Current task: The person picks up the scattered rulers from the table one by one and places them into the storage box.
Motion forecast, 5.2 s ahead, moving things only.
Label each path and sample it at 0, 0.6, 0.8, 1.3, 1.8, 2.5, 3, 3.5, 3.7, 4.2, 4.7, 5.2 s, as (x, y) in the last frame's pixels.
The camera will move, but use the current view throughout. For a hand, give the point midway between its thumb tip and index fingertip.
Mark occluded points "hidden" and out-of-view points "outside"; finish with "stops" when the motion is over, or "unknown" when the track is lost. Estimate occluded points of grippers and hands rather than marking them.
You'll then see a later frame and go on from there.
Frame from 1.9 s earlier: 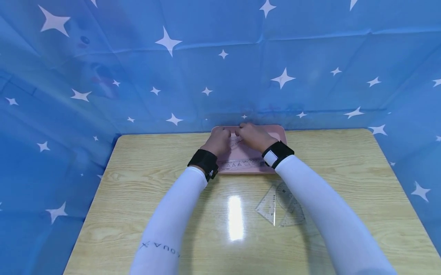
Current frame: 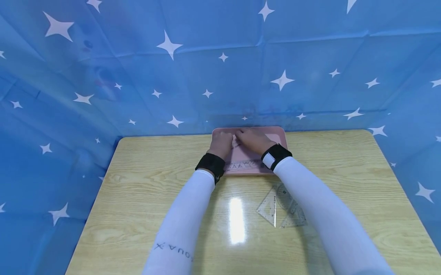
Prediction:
clear triangular set square: (269, 207) (269, 207) (269, 207) (269, 207) (269, 207) (269, 207) (269, 207) (268, 208) (265, 206) (260, 203) (255, 199) (253, 197)
left hand: (229, 142) (227, 143) (229, 143) (239, 141) (244, 151) (255, 166) (258, 190) (260, 203) (259, 205) (256, 205) (253, 203) (249, 200)
right hand: (237, 138) (244, 139) (246, 142) (253, 151) (258, 160) (264, 184) (267, 199) (266, 199) (265, 199) (262, 197) (259, 191) (258, 191)

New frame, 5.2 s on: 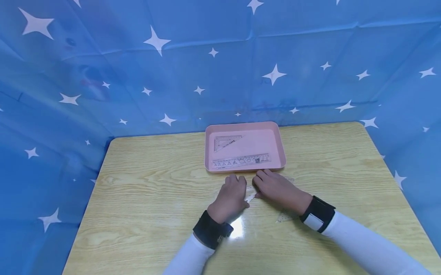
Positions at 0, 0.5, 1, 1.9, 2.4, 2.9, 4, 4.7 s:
clear triangular set square: (249, 194) (248, 193) (248, 192) (248, 191) (250, 191) (248, 194) (244, 194) (239, 194)
left hand: (245, 197) (243, 194) (238, 192) (238, 192) (239, 191) (236, 195) (236, 199) (235, 195)
right hand: (253, 188) (254, 188) (254, 188) (260, 188) (261, 187) (263, 187) (258, 191) (244, 192)

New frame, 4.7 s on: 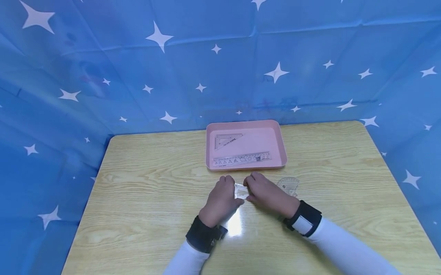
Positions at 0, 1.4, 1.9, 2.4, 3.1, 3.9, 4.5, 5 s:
right hand: (245, 190) (251, 191) (256, 192) (256, 191) (253, 191) (239, 191) stops

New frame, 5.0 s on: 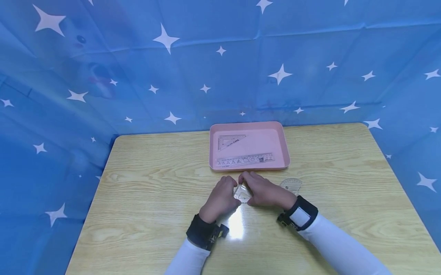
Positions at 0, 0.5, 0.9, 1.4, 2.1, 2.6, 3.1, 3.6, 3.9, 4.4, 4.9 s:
clear triangular set square: (242, 194) (242, 196) (241, 196) (240, 195) (238, 183) (240, 170) (240, 154) (238, 145) (237, 139) (236, 136) (234, 136)
left hand: (237, 194) (236, 190) (235, 190) (234, 189) (230, 175) (235, 172) (237, 155) (234, 147) (233, 141) stops
right hand: (244, 193) (243, 193) (242, 191) (243, 191) (248, 181) (250, 172) (251, 153) (247, 144) (245, 139) (242, 136) (240, 133)

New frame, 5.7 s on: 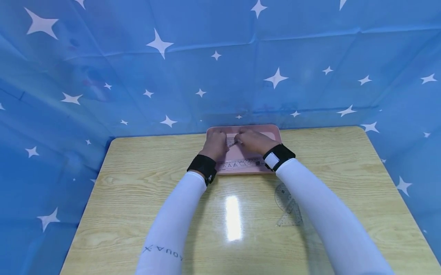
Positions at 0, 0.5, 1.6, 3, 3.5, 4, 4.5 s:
left hand: (226, 146) (228, 144) (242, 146) (244, 179) (243, 191) (241, 193) (241, 195)
right hand: (237, 144) (243, 140) (250, 147) (285, 183) (283, 183) (280, 186) (279, 186)

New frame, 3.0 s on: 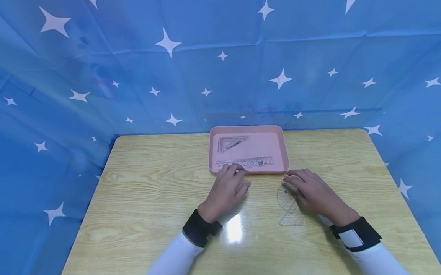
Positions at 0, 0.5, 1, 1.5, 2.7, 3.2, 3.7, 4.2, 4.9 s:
clear semicircular protractor: (286, 196) (286, 196) (285, 196) (280, 195) (251, 197) (246, 196) stops
left hand: (248, 178) (246, 190) (244, 192) (244, 194) (244, 195) (242, 196) stops
right hand: (288, 183) (285, 183) (283, 186) (281, 186) (255, 195) (248, 196) stops

